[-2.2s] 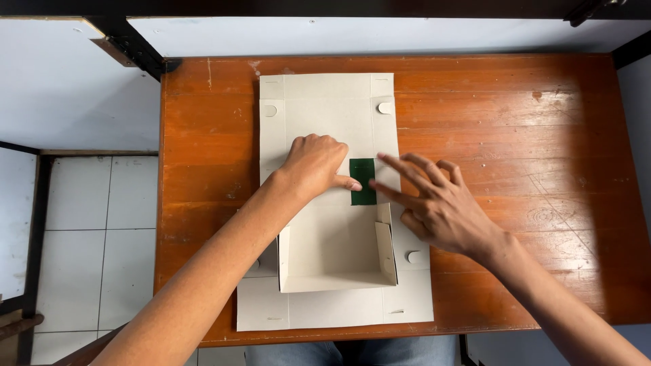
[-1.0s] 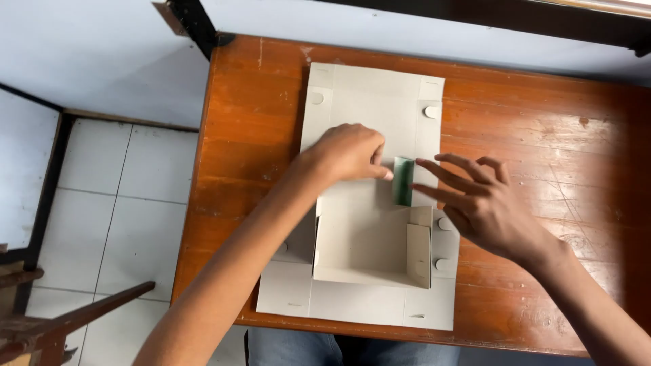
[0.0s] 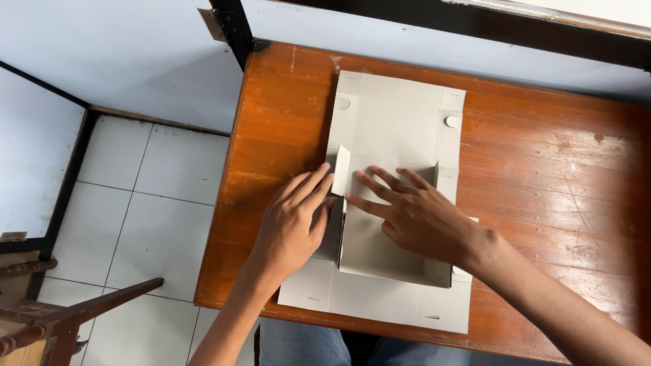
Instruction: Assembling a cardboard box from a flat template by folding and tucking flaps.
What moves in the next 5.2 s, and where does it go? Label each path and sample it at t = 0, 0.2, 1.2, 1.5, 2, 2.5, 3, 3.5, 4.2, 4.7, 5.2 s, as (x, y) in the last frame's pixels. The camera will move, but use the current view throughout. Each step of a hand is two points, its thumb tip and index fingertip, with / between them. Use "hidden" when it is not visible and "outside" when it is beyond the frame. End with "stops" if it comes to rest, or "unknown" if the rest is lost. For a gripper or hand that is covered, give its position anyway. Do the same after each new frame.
left hand: (331, 202)/(333, 178) (341, 194)/(350, 176) (332, 176)/(348, 151) (323, 178)/(336, 155) (324, 181)/(341, 158) (326, 182)/(343, 160) (349, 173)/(360, 142) (353, 177)/(356, 164) (352, 183)/(359, 158) (342, 170)/(341, 148) (359, 172)/(341, 167)
right hand: (392, 216)/(352, 197) (391, 221)/(349, 204) (393, 231)/(349, 207) (392, 233)/(350, 209) (390, 237)/(349, 211) (388, 237)/(349, 211) (387, 238)/(348, 214) (384, 216)/(362, 204) (386, 213)/(355, 199) (464, 171)/(447, 154) (436, 170)/(444, 186)

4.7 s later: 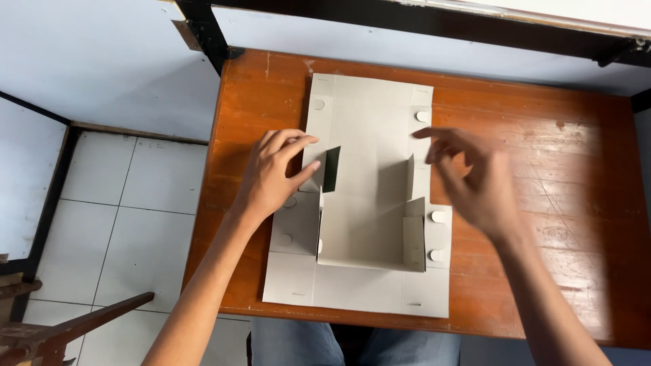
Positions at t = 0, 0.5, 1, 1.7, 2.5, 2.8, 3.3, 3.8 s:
left hand: (318, 166)/(316, 145) (334, 167)/(317, 164) (337, 151)/(328, 153) (341, 158)/(330, 147) (335, 162)/(312, 128) (343, 165)/(302, 126) (340, 171)/(306, 127) (338, 107)/(326, 99)
right hand: (429, 159)/(413, 144) (407, 161)/(416, 176) (416, 166)/(419, 176) (452, 118)/(459, 112) (449, 106)/(431, 103) (439, 118)/(420, 112) (423, 110)/(408, 123) (417, 113)/(406, 119)

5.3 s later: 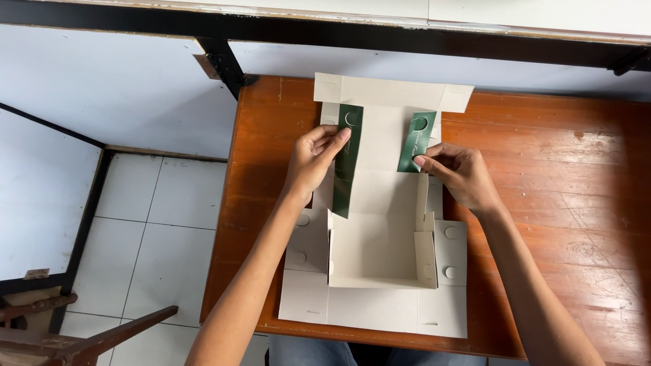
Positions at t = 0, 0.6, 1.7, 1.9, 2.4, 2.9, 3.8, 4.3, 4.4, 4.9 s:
left hand: (349, 131)/(349, 128) (348, 137)/(341, 137) (344, 121)/(348, 118) (347, 127)/(350, 130) (346, 120)/(334, 94) (337, 111)/(347, 92) (348, 101)/(348, 88) (352, 120)/(336, 88) (357, 130)/(334, 90) (337, 143)/(338, 103)
right hand: (418, 159)/(420, 161) (419, 158)/(422, 160) (414, 169)/(417, 166) (426, 139)/(418, 141) (441, 126)/(431, 119) (461, 116)/(452, 97) (458, 116)/(438, 103) (415, 128)/(431, 110) (411, 132)/(433, 109) (428, 154)/(450, 114)

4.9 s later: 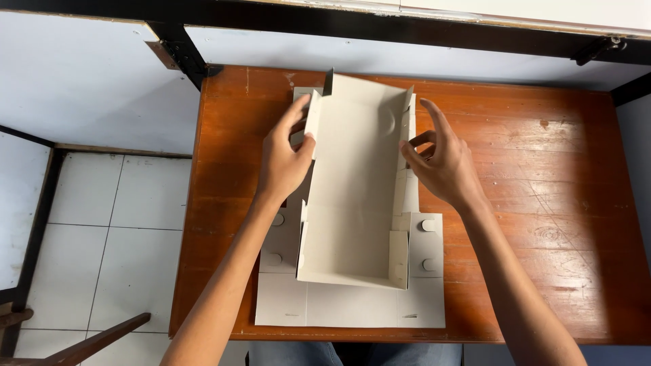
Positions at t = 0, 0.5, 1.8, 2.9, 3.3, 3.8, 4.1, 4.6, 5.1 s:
cardboard box template with green outside: (356, 183) (361, 184) (360, 208) (364, 194) (367, 189) (362, 189) (370, 188) (365, 188) (374, 193)
left hand: (309, 136)/(307, 94) (339, 193)/(305, 119) (322, 199)/(293, 155) (325, 196)/(338, 164) (391, 224)/(395, 149) (372, 212)/(380, 159) (337, 152)/(316, 140) (329, 160)/(306, 152) (354, 209)/(333, 151)
right hand: (403, 146)/(423, 104) (418, 162)/(434, 113) (415, 223)/(442, 166) (422, 230)/(409, 239) (422, 228)/(412, 240) (424, 224)/(414, 226) (421, 175)/(424, 185) (414, 193)/(414, 196) (412, 197)/(413, 201)

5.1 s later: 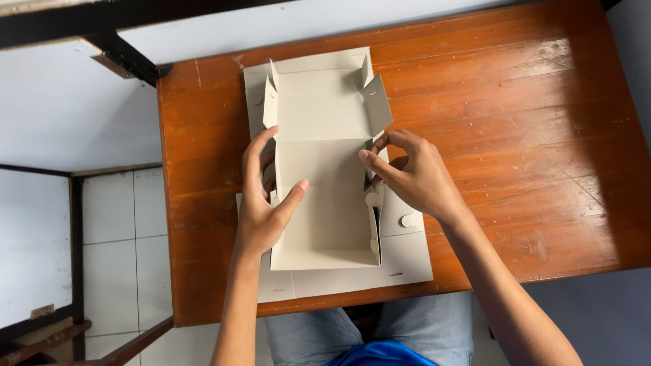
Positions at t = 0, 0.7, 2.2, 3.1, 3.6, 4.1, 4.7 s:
cardboard box template with green outside: (323, 163) (324, 170) (320, 192) (325, 187) stops
left hand: (304, 182)/(271, 127) (278, 188)/(262, 137) (341, 240)/(325, 176) (378, 248)/(379, 191) (381, 246)/(376, 185) (381, 248)/(376, 186) (381, 248)/(362, 187)
right hand: (364, 159)/(370, 163) (373, 204)/(385, 182) (371, 207)/(383, 201) (386, 188)/(388, 198) (390, 186)/(386, 200) (387, 187)/(378, 194) (386, 186)/(374, 189)

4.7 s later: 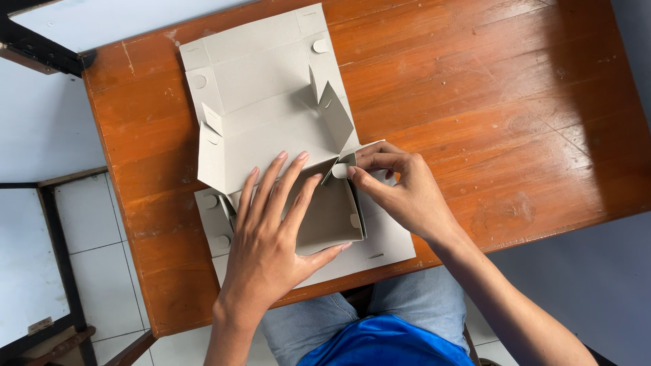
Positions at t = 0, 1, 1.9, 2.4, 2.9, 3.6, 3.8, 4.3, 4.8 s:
cardboard box template with green outside: (282, 175) (284, 175) (285, 177) (284, 179) (291, 177) (296, 179) (291, 181) (283, 183) (276, 191)
left hand: (351, 239)/(320, 176) (349, 240)/(333, 183) (345, 246)/(328, 188) (346, 245)/(332, 193) (346, 243)/(328, 212) (347, 246)/(317, 225) (349, 252)/(316, 221) (351, 266)/(314, 211) (235, 229)/(207, 198)
right hand: (350, 169)/(339, 173) (351, 171)/(353, 173) (358, 194)/(357, 182) (342, 197)/(343, 188) (347, 186)/(375, 207) (359, 175)/(384, 190) (345, 178)/(386, 197) (324, 146)/(341, 93) (317, 130)/(320, 94)

